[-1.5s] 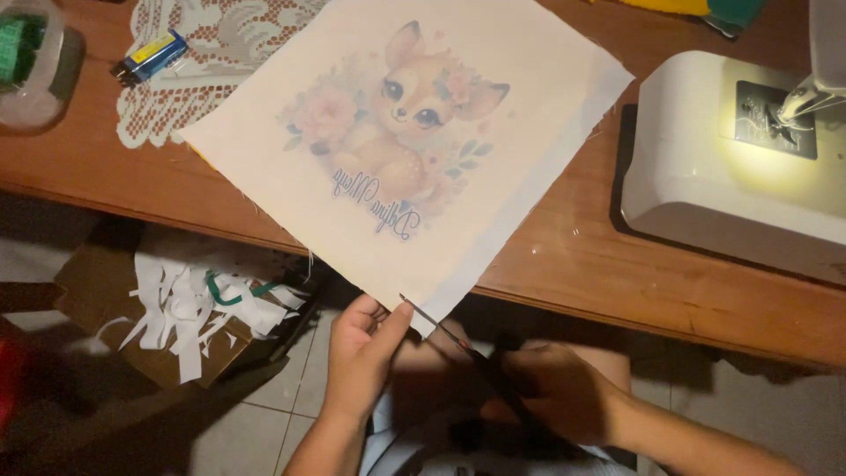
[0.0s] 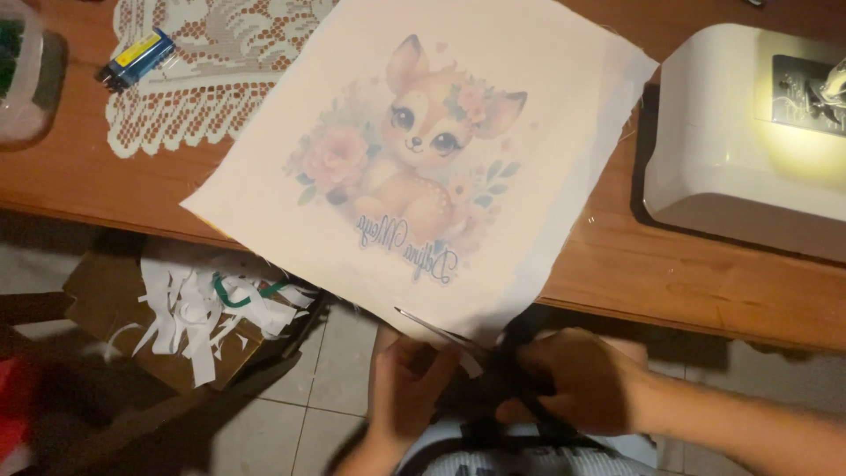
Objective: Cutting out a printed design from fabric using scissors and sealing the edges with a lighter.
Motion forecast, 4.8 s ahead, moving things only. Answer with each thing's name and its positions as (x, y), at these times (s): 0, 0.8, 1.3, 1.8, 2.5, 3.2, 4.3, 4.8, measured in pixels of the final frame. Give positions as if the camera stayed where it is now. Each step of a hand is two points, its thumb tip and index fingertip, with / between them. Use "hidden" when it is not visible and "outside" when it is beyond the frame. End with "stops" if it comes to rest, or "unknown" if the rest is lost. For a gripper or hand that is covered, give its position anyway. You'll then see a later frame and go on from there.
white fabric with printed fawn: (423, 152) (421, 165) (423, 170) (427, 178) (426, 185) (425, 191) stops
black-handled scissors: (484, 356) (466, 354) (477, 358) (458, 352) (437, 348) (417, 345) (368, 338) (342, 334)
left hand: (456, 347)/(461, 371) (469, 360)/(470, 369) (396, 328)/(403, 328) (413, 341)/(419, 352) (423, 344)/(423, 346) (422, 355)/(428, 340) (431, 369)/(436, 372) (428, 370)/(435, 347)
right hand: (501, 415)/(546, 397) (490, 411)/(519, 391) (493, 416)/(532, 398) (479, 425)/(508, 398) (461, 410)/(510, 387) (444, 411)/(488, 390) (427, 375)/(432, 357) (388, 380)/(411, 363)

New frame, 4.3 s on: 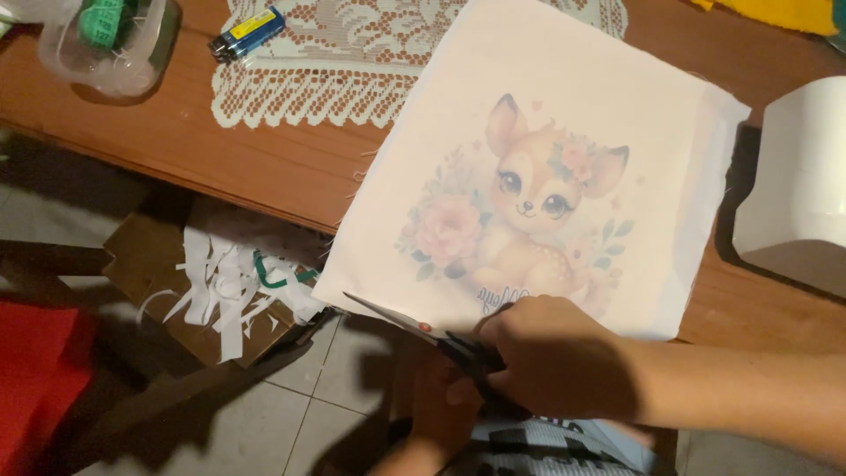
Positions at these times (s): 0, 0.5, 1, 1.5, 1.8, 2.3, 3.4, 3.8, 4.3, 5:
white fabric with printed fawn: (531, 200) (535, 203) (533, 206) (534, 195) (536, 177) (514, 178) (530, 150) (526, 155) (526, 160) (521, 181)
black-handled scissors: (434, 335) (413, 327) (387, 323) (381, 330) (532, 212) (536, 77) (581, 395) (569, 385) (572, 388) (561, 388)
white and yellow fabric strip: hidden hidden hidden hidden (229, 267) (200, 249) stops
left hand: (484, 374)/(486, 378) (487, 375)/(493, 353) (496, 370)/(487, 342) (445, 361)/(451, 356) (212, 273)/(190, 267) (429, 312)/(435, 296) (527, 342)/(528, 347) (528, 349)/(519, 367) (539, 355)/(540, 365) (561, 383)/(538, 407)
right hand: (493, 379)/(496, 362) (458, 379)/(478, 365) (444, 355)/(465, 350) (453, 365)/(469, 350) (554, 284)/(617, 265) (537, 133)/(592, 118) (608, 470)/(581, 419) (589, 462)/(572, 403) (596, 463)/(573, 398) (581, 462)/(587, 424)

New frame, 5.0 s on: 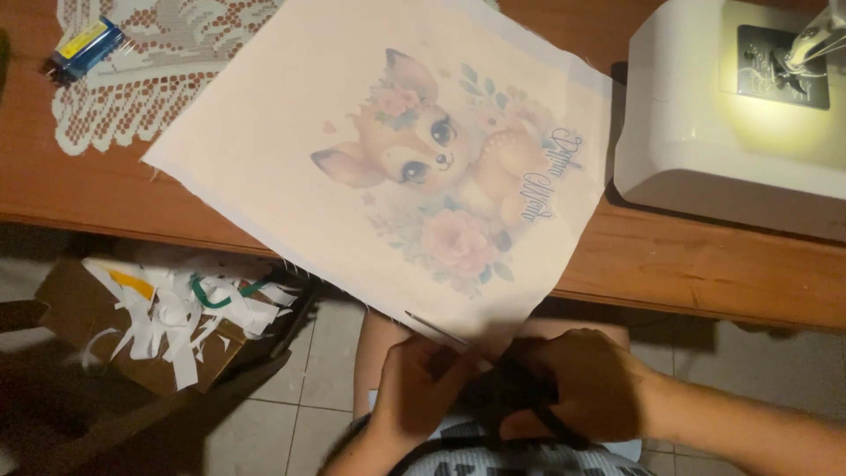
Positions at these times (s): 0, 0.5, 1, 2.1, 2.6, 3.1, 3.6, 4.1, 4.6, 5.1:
white fabric with printed fawn: (397, 161) (404, 173) (407, 177) (415, 192) (421, 197) (423, 200) (430, 200) (425, 206) (424, 213) (423, 217)
black-handled scissors: (486, 362) (482, 360) (489, 359) (464, 351) (455, 348) (438, 340) (434, 339) (428, 338) (419, 337) (395, 334)
left hand: (485, 358)/(465, 385) (485, 360)/(460, 389) (419, 342)/(433, 322) (445, 349)/(453, 368) (459, 356)/(465, 347) (465, 365)/(473, 358) (446, 349)/(440, 338) (366, 325)/(376, 304) (366, 329)/(375, 344) (365, 332)/(379, 337)
right hand: (505, 433)/(518, 393) (499, 433)/(544, 402) (504, 422)/(527, 406) (480, 428)/(522, 385) (473, 427)/(519, 387) (454, 419)/(507, 382) (451, 402)/(508, 373) (441, 410)/(503, 373) (437, 401)/(492, 367) (421, 395)/(471, 357)

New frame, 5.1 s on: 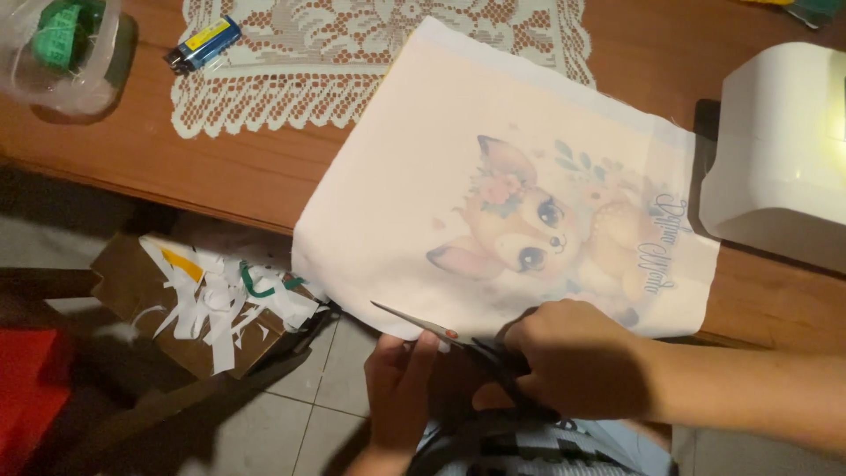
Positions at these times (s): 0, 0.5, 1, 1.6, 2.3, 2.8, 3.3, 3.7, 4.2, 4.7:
white fabric with printed fawn: (506, 226) (508, 233) (510, 239) (509, 241) (506, 241) (506, 240) (506, 241) (505, 244) (502, 247) (497, 247)
black-handled scissors: (459, 338) (440, 331) (424, 328) (405, 324) (403, 321) (390, 321) (376, 319) (366, 319) (357, 320) (349, 325)
left hand: (427, 334)/(437, 340) (436, 336)/(440, 330) (444, 343)/(447, 337) (409, 334)/(432, 313) (339, 304)/(344, 280) (336, 308)/(329, 274) (337, 315)/(333, 285) (340, 319)/(331, 285) (339, 322)/(341, 299) (345, 325)/(343, 303)
right hand: (484, 401)/(533, 369) (467, 396)/(519, 366) (463, 379)/(506, 356) (419, 398)/(471, 342) (438, 378)/(485, 348) (410, 396)/(463, 349) (394, 392)/(448, 348) (381, 391)/(446, 351) (386, 373)/(433, 341) (382, 380)/(435, 344)

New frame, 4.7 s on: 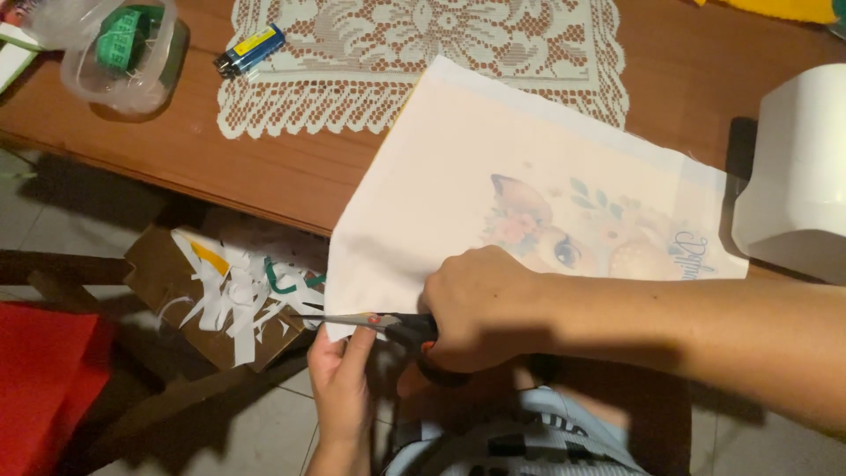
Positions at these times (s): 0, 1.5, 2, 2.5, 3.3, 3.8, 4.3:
white fabric with printed fawn: (522, 251) (504, 201) (486, 142) (489, 140) stops
black-handled scissors: (377, 320) (464, 159) (379, 89) (425, 99) (429, 97) stops
left hand: (370, 320)/(368, 299) (392, 273)/(380, 240) (457, 301)/(440, 239) (425, 279)/(435, 315) (476, 351)/(456, 326) (522, 336)/(520, 323) (468, 319)/(475, 301)
right hand: (407, 375)/(459, 343) (482, 210)/(525, 171) (403, 147)/(423, 81) (444, 147)/(477, 98) (446, 147)/(478, 92) stops

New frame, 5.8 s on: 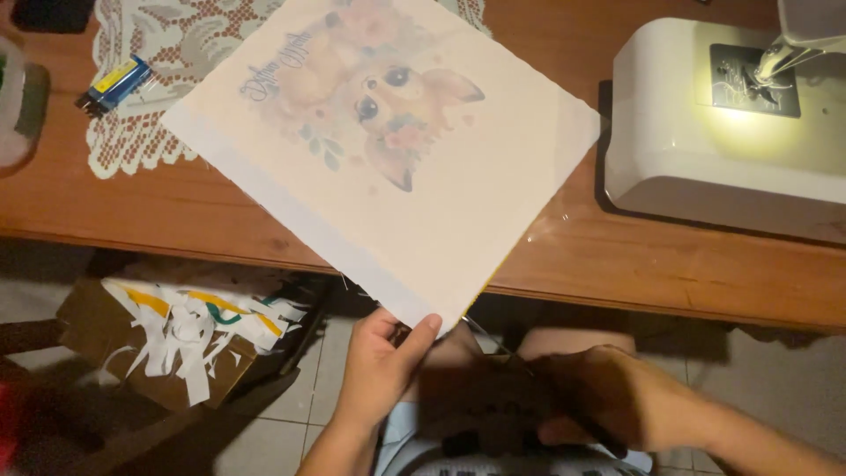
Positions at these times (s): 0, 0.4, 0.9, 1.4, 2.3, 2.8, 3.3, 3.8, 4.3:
white fabric with printed fawn: (386, 139) (386, 143) (389, 150) (392, 158) (396, 174) (400, 179) (402, 183) (406, 189) (411, 195)
black-handled scissors: (518, 361) (489, 356) (492, 355) (490, 358) (481, 361) (478, 359) (477, 357) (471, 351) (459, 351)
left hand: (435, 318)/(438, 305) (447, 328)/(447, 322) (455, 332)/(455, 322) (470, 349)/(467, 355) (457, 352)/(466, 338) (434, 340)/(434, 332) (439, 345)/(434, 359) (450, 349)/(418, 391) (460, 346)/(439, 386)
right hand: (538, 432)/(534, 404) (502, 429)/(508, 393) (506, 424)/(521, 396) (500, 432)/(506, 388) (497, 430)/(529, 404) (486, 434)/(525, 400) (488, 428)/(541, 394) (487, 419)/(537, 398) (476, 410)/(527, 386)

